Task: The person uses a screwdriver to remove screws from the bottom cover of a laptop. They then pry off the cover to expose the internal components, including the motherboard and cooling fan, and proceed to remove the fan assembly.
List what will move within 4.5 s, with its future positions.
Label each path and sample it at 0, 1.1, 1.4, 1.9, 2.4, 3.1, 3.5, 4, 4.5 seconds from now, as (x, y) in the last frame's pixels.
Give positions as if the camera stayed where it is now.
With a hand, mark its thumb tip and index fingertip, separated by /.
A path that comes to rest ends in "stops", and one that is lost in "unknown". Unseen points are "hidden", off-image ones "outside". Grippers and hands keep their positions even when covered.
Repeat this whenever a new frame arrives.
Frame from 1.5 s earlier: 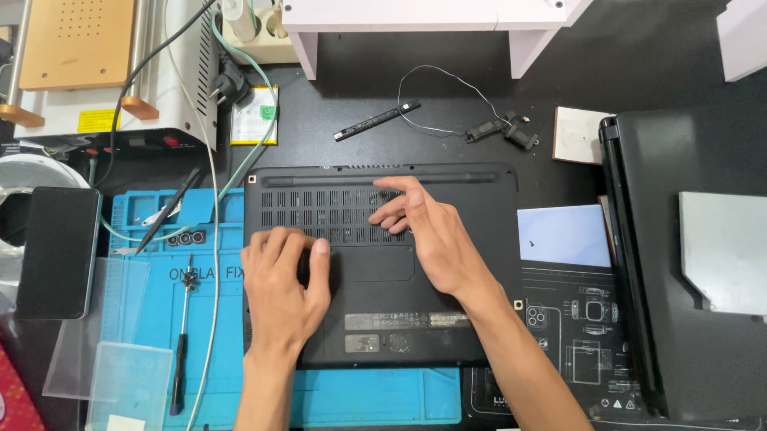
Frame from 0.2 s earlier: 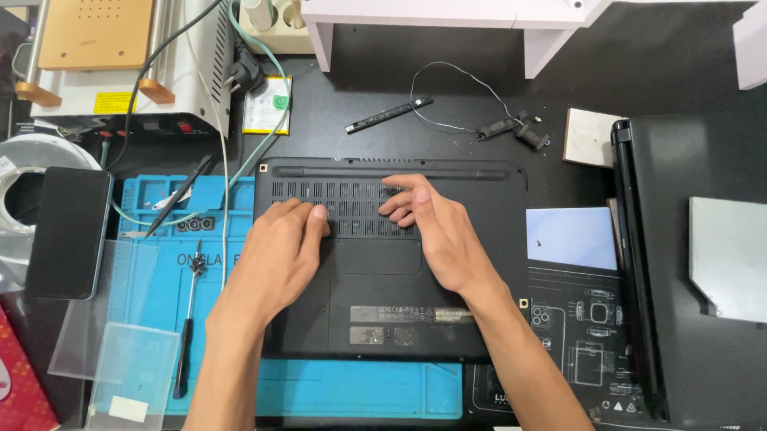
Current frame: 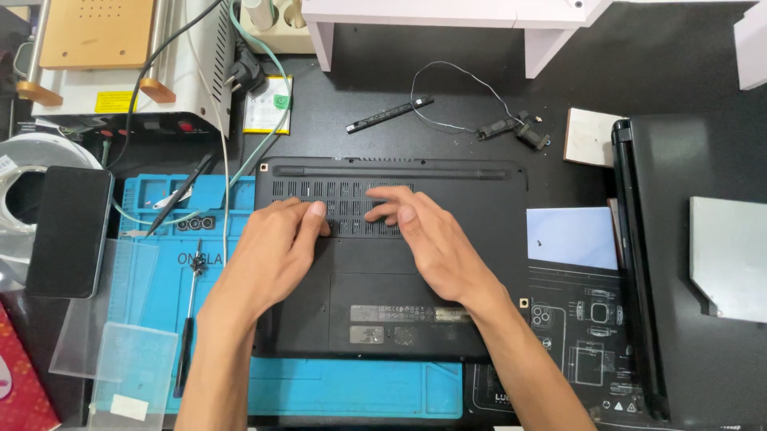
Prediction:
black L-shaped access cover: (318, 275) (318, 275) (318, 275) (318, 275) (328, 274) (331, 275) (325, 277) (326, 283) (335, 282)
left hand: (319, 206)/(318, 228) (363, 230)/(328, 236) (364, 222)/(331, 237) (363, 222)/(332, 238) (323, 208)/(330, 244) (321, 233)/(332, 240) (337, 238)/(334, 238) (345, 230)/(334, 239) (335, 233)/(330, 242)
right hand: (407, 196)/(373, 190) (426, 185)/(384, 181) (430, 185)/(383, 180) (427, 185)/(384, 180) (394, 215)/(362, 183) (358, 230)/(354, 190) (383, 222)/(371, 184) (383, 225)/(375, 184) (377, 228)/(363, 201)

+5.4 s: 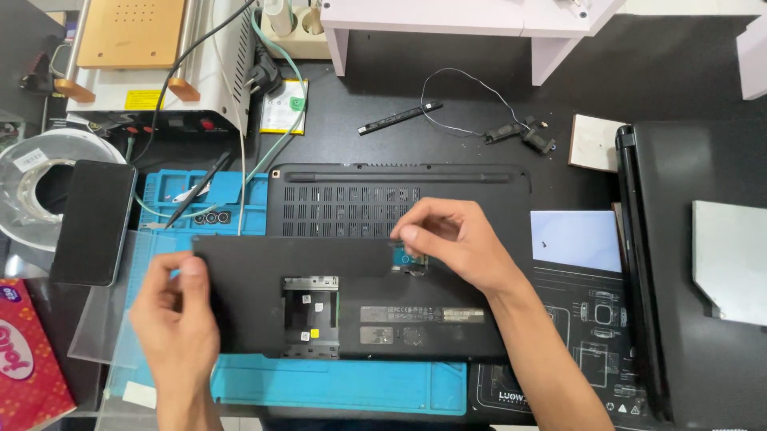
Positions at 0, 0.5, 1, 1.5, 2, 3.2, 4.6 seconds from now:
black laptop with vented underside: (399, 261) (399, 261) (399, 261) (400, 262) (404, 274) (403, 282) (398, 277)
black L-shaped access cover: (258, 275) (123, 273) (143, 281) (142, 271) stops
left hand: (196, 261)/(201, 268) (85, 316)/(64, 305) (98, 323)/(56, 321) (295, 218)/(257, 199) (289, 244)/(239, 218) (281, 247)/(233, 221) (255, 228)/(227, 217)
right hand: (402, 242)/(396, 244) (392, 225)/(397, 182) (447, 211)/(475, 152) (535, 164)/(536, 166) (628, 179)/(591, 191) (605, 222)/(585, 200) (596, 233)/(582, 204)

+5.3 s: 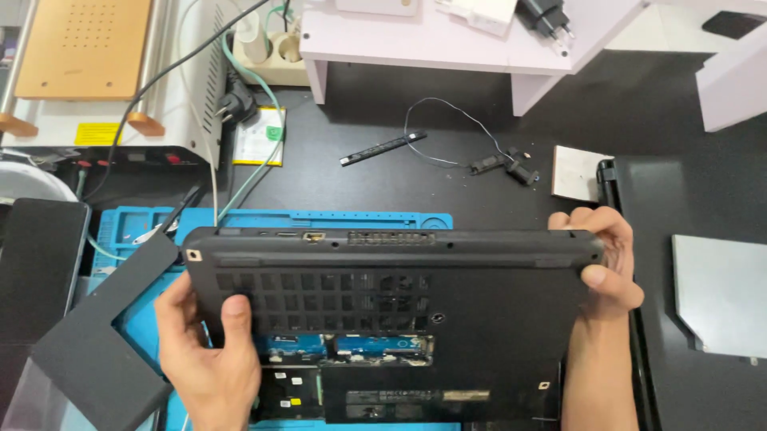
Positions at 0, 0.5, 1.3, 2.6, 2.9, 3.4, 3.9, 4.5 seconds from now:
black laptop with vented underside: (393, 328) (409, 333) (413, 319) (415, 317) (407, 317) (400, 322) (394, 315) (403, 313)
black-handled screwdriver: (164, 413) (164, 413) (164, 413) (164, 413) (164, 413) (164, 413) (164, 413) (169, 354)
left hand: (239, 294)/(192, 273) (251, 294)/(210, 270) (251, 281)/(219, 258) (251, 276)/(218, 255) (257, 276)/(221, 254) (259, 272)/(225, 254) (269, 265)/(239, 252) (176, 369)/(160, 369)
right hand: (591, 274)/(575, 250) (601, 264)/(580, 245) (583, 246)/(563, 228) (562, 243)/(546, 231) (557, 253)/(537, 237) (541, 253)/(527, 238) (486, 237)/(501, 223) (479, 229)/(501, 209)

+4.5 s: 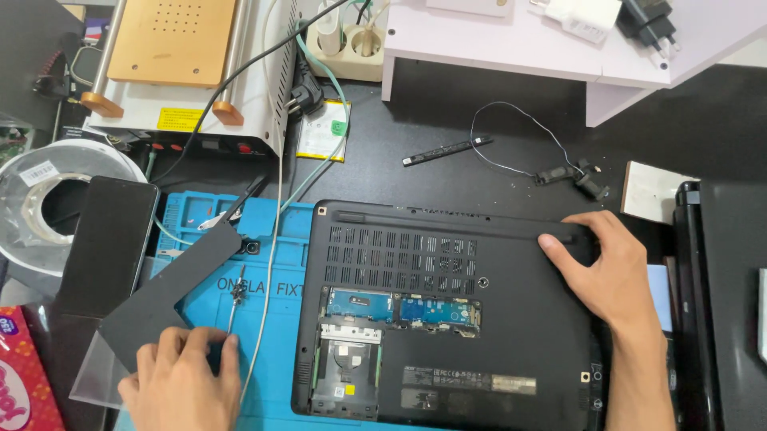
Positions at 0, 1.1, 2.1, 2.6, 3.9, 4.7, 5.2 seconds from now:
black-handled screwdriver: (229, 335) (379, 218) hidden hidden (448, 212) (412, 212) (386, 256)
left hand: (231, 349)/(217, 347) (323, 242)/(333, 238) (404, 228)/(410, 213) (398, 210)/(400, 211) (375, 204)/(398, 168) (365, 212)/(345, 198) (352, 265)/(344, 252)
right hand: (545, 239)/(570, 220) (427, 282)/(436, 213) (429, 284)/(446, 220) (430, 285)/(444, 216) (428, 285)/(438, 215) (454, 259)/(453, 229) (486, 223)/(474, 210)

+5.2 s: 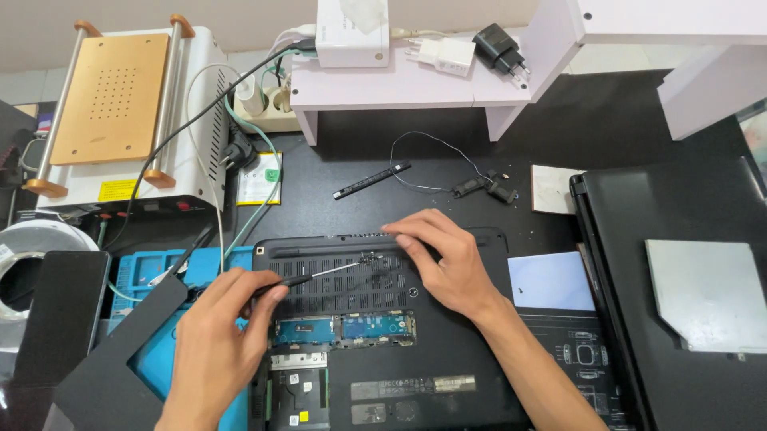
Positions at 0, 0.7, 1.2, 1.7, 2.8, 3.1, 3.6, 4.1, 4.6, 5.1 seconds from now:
black-handled screwdriver: (307, 278) (185, 326) (219, 349) (221, 356) stops
left hand: (282, 291)/(275, 281) (179, 350)/(181, 356) (224, 380)/(211, 383) (339, 386)/(306, 334) (274, 378)/(244, 355) (273, 374)/(246, 357) (328, 420)/(322, 391) (326, 427)/(328, 399) (312, 358)/(308, 334) (310, 360)/(304, 336)
right hand: (404, 236)/(392, 226) (369, 313)/(359, 241) (357, 427)/(362, 332) outside/(352, 337) (337, 383)/(361, 344) outside/(341, 340) outside/(334, 356) outside/(333, 357) (330, 384)/(342, 332) (343, 368)/(365, 343)

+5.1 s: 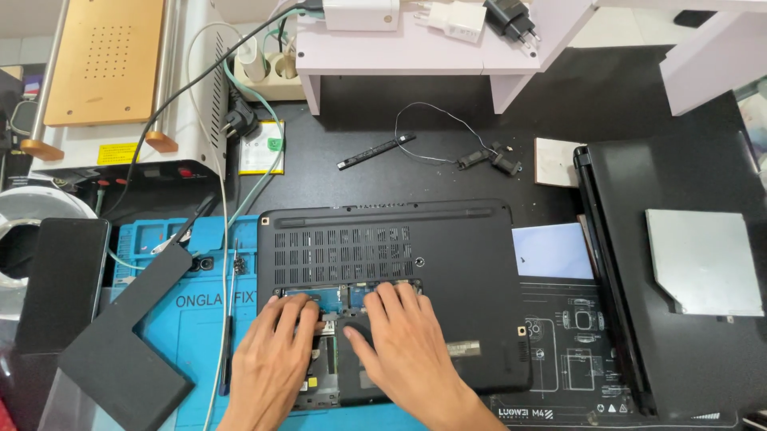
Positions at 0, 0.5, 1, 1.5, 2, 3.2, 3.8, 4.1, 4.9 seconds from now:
left hand: (314, 327)/(309, 304) (314, 326)/(308, 306) (313, 327)/(308, 306) (336, 365)/(327, 336) (351, 411)/(325, 379) (282, 321)/(257, 289) (289, 319)/(254, 288) (292, 321)/(257, 290) (415, 405)/(397, 332)
right hand: (348, 334)/(369, 310) (342, 316)/(367, 305) (340, 319)/(369, 309) (347, 313)/(367, 309) (345, 311)/(368, 308) (377, 318)/(385, 310) (515, 281)/(528, 251) (528, 276)/(522, 269) (507, 274)/(523, 300)

